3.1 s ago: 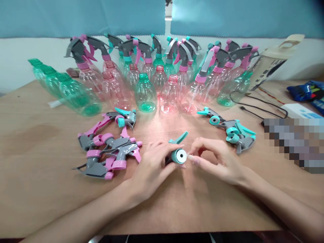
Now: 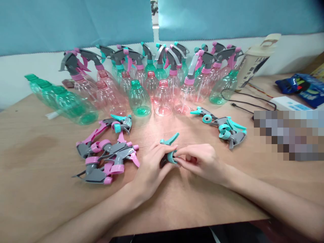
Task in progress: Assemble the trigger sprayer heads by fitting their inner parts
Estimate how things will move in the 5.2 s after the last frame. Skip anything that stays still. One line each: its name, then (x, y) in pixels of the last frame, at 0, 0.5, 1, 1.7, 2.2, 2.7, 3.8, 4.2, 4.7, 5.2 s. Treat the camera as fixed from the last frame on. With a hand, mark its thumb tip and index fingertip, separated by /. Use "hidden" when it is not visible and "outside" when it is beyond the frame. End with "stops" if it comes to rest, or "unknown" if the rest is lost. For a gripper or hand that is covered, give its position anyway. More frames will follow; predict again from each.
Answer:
teal and gray sprayer head: (169, 152) (170, 148) (214, 128) (209, 129) (205, 130) stops
pink and gray sprayer head: (121, 153) (121, 153) (121, 153) (121, 153) (119, 162) (148, 166) (168, 144) (168, 145) (169, 146) (173, 150)
white round gasket: hidden hidden hidden hidden hidden hidden (175, 145) (175, 145) (176, 146) (180, 151)
left hand: (174, 161)/(178, 152) (173, 157)/(177, 147) (209, 138)/(211, 126) (169, 165)/(174, 157) (115, 185)/(120, 175) (149, 187)/(160, 176) (176, 152)/(178, 143) (175, 153)/(176, 143) (178, 154)/(178, 143) (182, 159)/(183, 146)
right hand: (177, 160)/(176, 159) (191, 143)/(190, 141) (227, 107)/(216, 114) (187, 135)/(193, 120) (189, 134)/(197, 118) (182, 146)/(179, 141) (179, 162)/(177, 145) (179, 166)/(174, 144) (179, 166)/(174, 145) (179, 171)/(178, 150)

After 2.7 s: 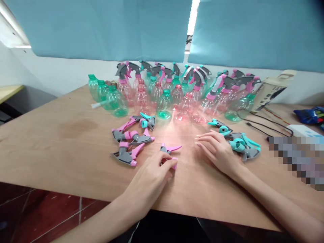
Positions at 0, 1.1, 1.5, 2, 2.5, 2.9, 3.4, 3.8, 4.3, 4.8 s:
pink and gray sprayer head: (168, 156) (185, 143) (185, 145) (186, 145) (190, 149) (190, 150) (192, 151) (191, 148) stops
white round gasket: hidden (193, 144) (193, 144) (193, 145) (197, 150) (197, 150) (205, 156) (208, 151) (215, 140) (210, 151)
left hand: (169, 172)/(179, 165) (193, 150)/(195, 143) (192, 151)/(194, 143) (194, 152)/(196, 143) (198, 156)/(200, 146) (198, 157)/(200, 148) (198, 158)/(202, 152) (199, 156)/(201, 149) (196, 154)/(199, 144) (196, 155)/(201, 144)
right hand: (200, 145)/(197, 142) (196, 158)/(195, 144) (195, 161)/(193, 143) (195, 161)/(192, 144) (196, 164)/(195, 148) (195, 165)/(196, 149) (195, 163)/(198, 157) (201, 152)/(201, 156) (210, 142)/(210, 140) (209, 144)/(216, 162)

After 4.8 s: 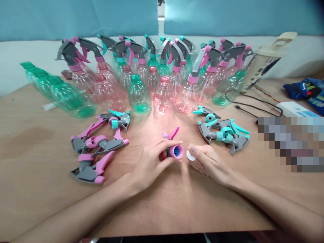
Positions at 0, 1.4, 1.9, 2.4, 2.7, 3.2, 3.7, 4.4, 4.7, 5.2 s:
pink and gray sprayer head: (172, 148) (176, 153) (176, 154) (174, 152) (176, 153) (175, 152) (172, 148) (171, 147) (173, 147) (206, 125)
white round gasket: (191, 155) (183, 155) (183, 157) (181, 156) (183, 156) (183, 156) (180, 153) (179, 150) (179, 151) hidden
left hand: (177, 159)/(181, 145) (184, 164)/(186, 150) (182, 164)/(185, 151) (182, 161)/(186, 146) (182, 162)/(188, 147) (179, 160)/(187, 146) (177, 155)/(182, 146) (177, 155)/(180, 142) (178, 157)/(176, 149) (168, 155)/(168, 154)
right hand: (189, 147)/(199, 167) (193, 157)/(199, 148) (189, 162)/(193, 152) (188, 162)/(193, 145) (188, 160)/(191, 143) (189, 158)/(188, 144) (184, 155)/(189, 145) (186, 153)/(194, 155) (179, 166)/(190, 144) (220, 135)/(222, 125)

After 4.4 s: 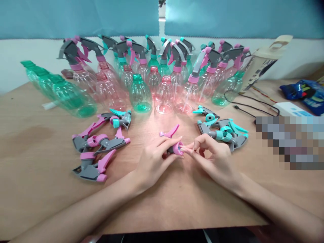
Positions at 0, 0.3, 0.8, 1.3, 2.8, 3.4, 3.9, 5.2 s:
pink and gray sprayer head: (172, 146) (173, 145) (204, 122) (225, 124) (221, 125) stops
pink and gray sprayer head: (91, 170) (91, 170) (91, 170) (91, 170) (99, 176) (141, 172) (159, 149) (159, 152)
white round gasket: hidden hidden hidden hidden hidden (147, 157) (162, 140) (164, 146)
left hand: (178, 153)/(181, 141) (179, 155)/(177, 147) (170, 152)/(170, 152) (155, 164)/(159, 164) (105, 164)/(99, 168) (149, 166)/(150, 154) (164, 147)/(164, 136) (163, 151)/(169, 138)
right hand: (187, 151)/(194, 152) (181, 164)/(191, 142) (220, 133)/(222, 123) (230, 138)/(228, 132) (129, 170)/(123, 155) (150, 142)/(145, 132) (175, 156)/(172, 144) (162, 165)/(162, 142)

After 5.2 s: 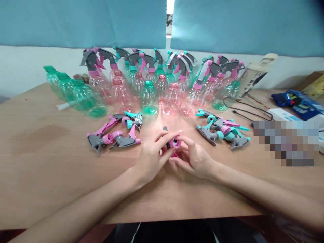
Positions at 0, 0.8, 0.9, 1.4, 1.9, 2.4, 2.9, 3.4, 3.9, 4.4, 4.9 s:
pink and gray sprayer head: (172, 146) (172, 144) (172, 144) (171, 142) (171, 142) (172, 144) (173, 144) (172, 144) (172, 145) (167, 139) (167, 139)
left hand: (175, 146)/(180, 134) (175, 144)/(181, 131) (175, 145)/(181, 132) (175, 142)/(179, 128) (174, 142)/(178, 128) (170, 143)/(180, 132) (169, 143)/(181, 134) (173, 144)/(182, 132) (174, 145)/(181, 135) (170, 140)/(175, 129) (169, 141)/(174, 127)
right hand: (174, 159)/(174, 138) (174, 154)/(174, 138) (175, 153)/(175, 139) (175, 151)/(175, 138) (174, 151)/(174, 134) (177, 148)/(176, 138) (175, 147)/(176, 138) (178, 145)/(176, 147) (182, 144)/(175, 144) (190, 140)/(184, 146) (181, 141)/(183, 142)

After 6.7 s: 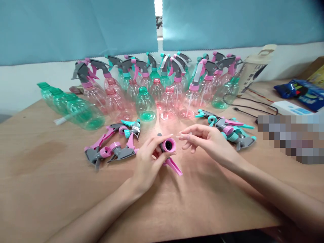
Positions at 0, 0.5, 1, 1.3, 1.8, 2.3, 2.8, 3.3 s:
pink and gray sprayer head: (167, 151) (173, 162) stops
white round gasket: (178, 138) (178, 152) (176, 152) (177, 152) (177, 152) (178, 152) stops
left hand: (172, 151)/(172, 138) (181, 162)/(178, 149) (181, 161)/(177, 148) (181, 162)/(178, 149) (179, 163)/(181, 151) (179, 162)/(181, 152) (178, 161)/(180, 161) (178, 162)/(180, 160)
right hand: (182, 137)/(180, 135) (175, 150)/(176, 149) (179, 144)/(183, 137) (183, 151)/(178, 147) (185, 154)/(177, 147) (184, 154)/(178, 148) (185, 155)/(185, 155) (185, 152)/(185, 155)

